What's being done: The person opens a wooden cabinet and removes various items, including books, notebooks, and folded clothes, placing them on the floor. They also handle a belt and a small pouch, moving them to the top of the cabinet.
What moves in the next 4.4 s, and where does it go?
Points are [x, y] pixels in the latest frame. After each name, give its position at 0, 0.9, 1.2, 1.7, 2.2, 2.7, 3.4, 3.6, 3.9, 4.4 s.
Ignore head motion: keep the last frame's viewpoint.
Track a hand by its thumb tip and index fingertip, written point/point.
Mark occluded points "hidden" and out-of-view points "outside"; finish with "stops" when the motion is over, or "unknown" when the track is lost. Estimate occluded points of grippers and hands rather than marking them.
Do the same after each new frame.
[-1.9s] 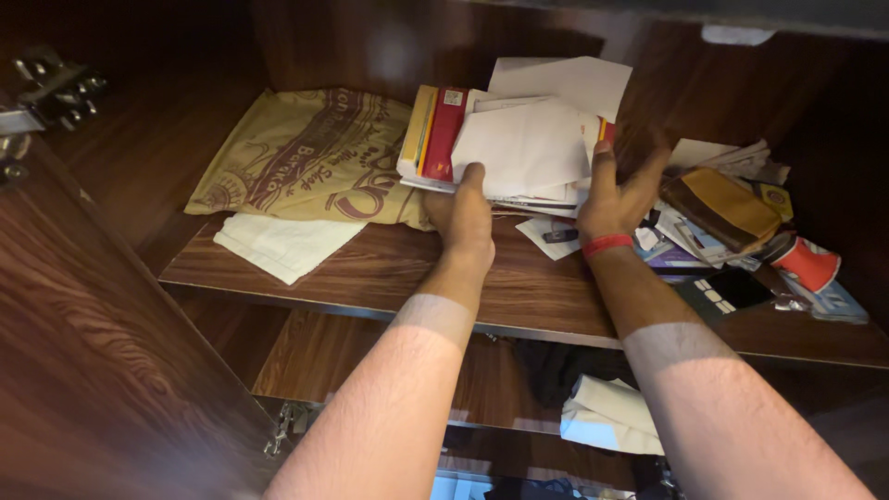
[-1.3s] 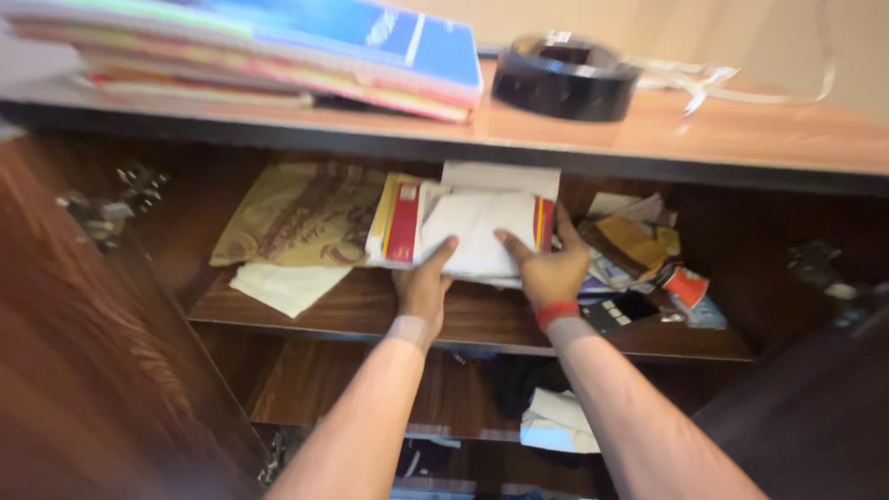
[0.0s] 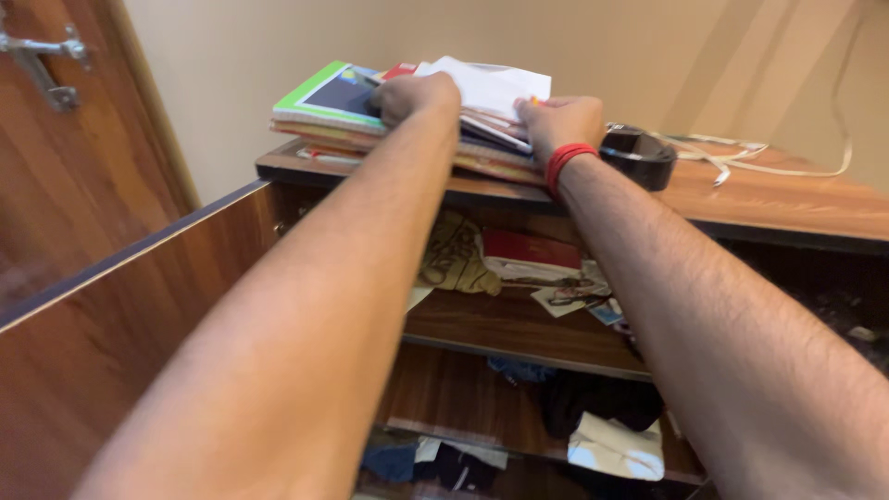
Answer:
stack of papers and red booklets: [472, 100] [492, 111] [500, 116] [463, 118] [463, 118] [463, 118] hidden hidden hidden hidden
yellow zip pouch: [666, 304] [666, 304] [666, 304] [666, 304] [666, 304] [666, 304] [666, 304] [666, 304] [658, 304] [645, 306]
flat black case with white squares: [655, 359] [655, 359] [655, 359] [655, 359] [655, 359] [655, 359] [675, 366] [660, 355] [652, 346] [640, 341]
left hand: [446, 81]/[389, 97] [456, 78]/[374, 60] [463, 75]/[383, 62] [448, 174]/[361, 146] [466, 279]/[400, 245] [616, 380]/[602, 352] [669, 378]/[652, 352] [656, 376]/[643, 342] [652, 359]/[632, 327] [635, 370]/[618, 333]
right hand: [518, 101]/[526, 112] [561, 81]/[548, 108] [570, 79]/[549, 105] [643, 138]/[616, 147] outside/[847, 298] [764, 395]/[757, 392] [682, 384]/[687, 367] [692, 360]/[689, 339] [678, 346]/[654, 304] [672, 351]/[646, 311]

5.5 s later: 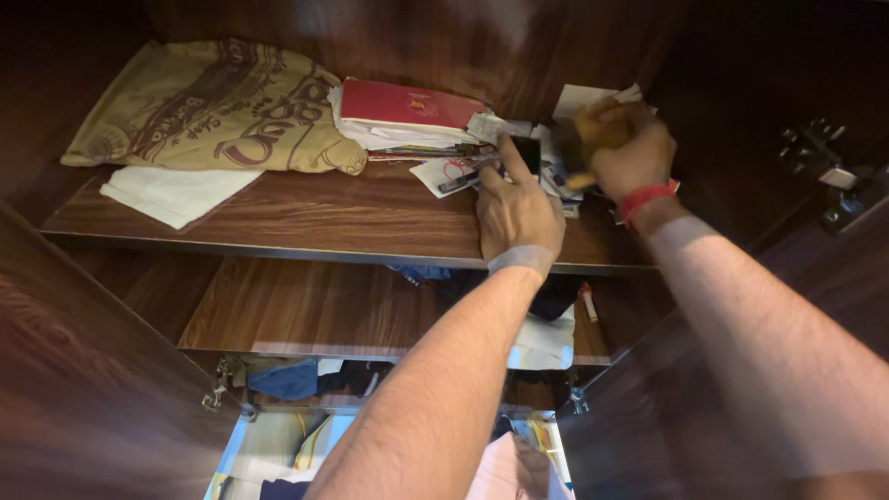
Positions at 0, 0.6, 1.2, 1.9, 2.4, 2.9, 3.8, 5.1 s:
yellow zip pouch: [590, 139] [583, 155] [598, 165] [600, 164] [536, 153] [545, 153] [498, 141] [496, 134]
orange paper cup: [671, 187] [671, 187] [671, 187] [660, 190] [671, 173] [658, 203] stops
light blue packet: [683, 222] [683, 222] [683, 222] [683, 222] [683, 222] [683, 222] [540, 194] hidden
left hand: [550, 199]/[495, 134] [559, 194]/[524, 133] [555, 193]/[542, 164] [557, 192]/[535, 157] [527, 177]/[502, 162] [523, 178]/[497, 161] [496, 162]/[471, 157] [493, 159]/[463, 151]
right hand: [591, 146]/[603, 116] [560, 176]/[566, 154] [577, 170]/[574, 160] [649, 234]/[682, 219] [676, 208]/[681, 193] [636, 180]/[630, 154] [557, 211]/[564, 190] [545, 185]/[553, 183]

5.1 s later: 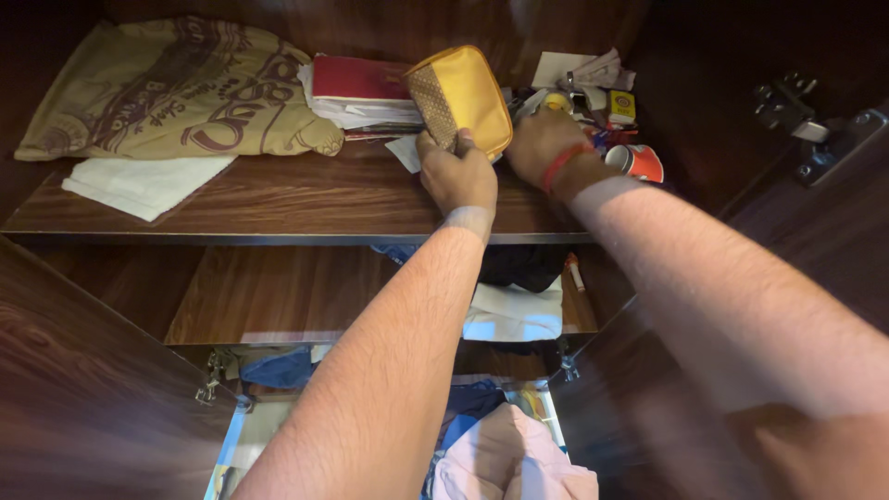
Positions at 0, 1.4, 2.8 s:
yellow zip pouch: [460, 100] outside outside
left hand: [466, 129]/[436, 122] outside outside

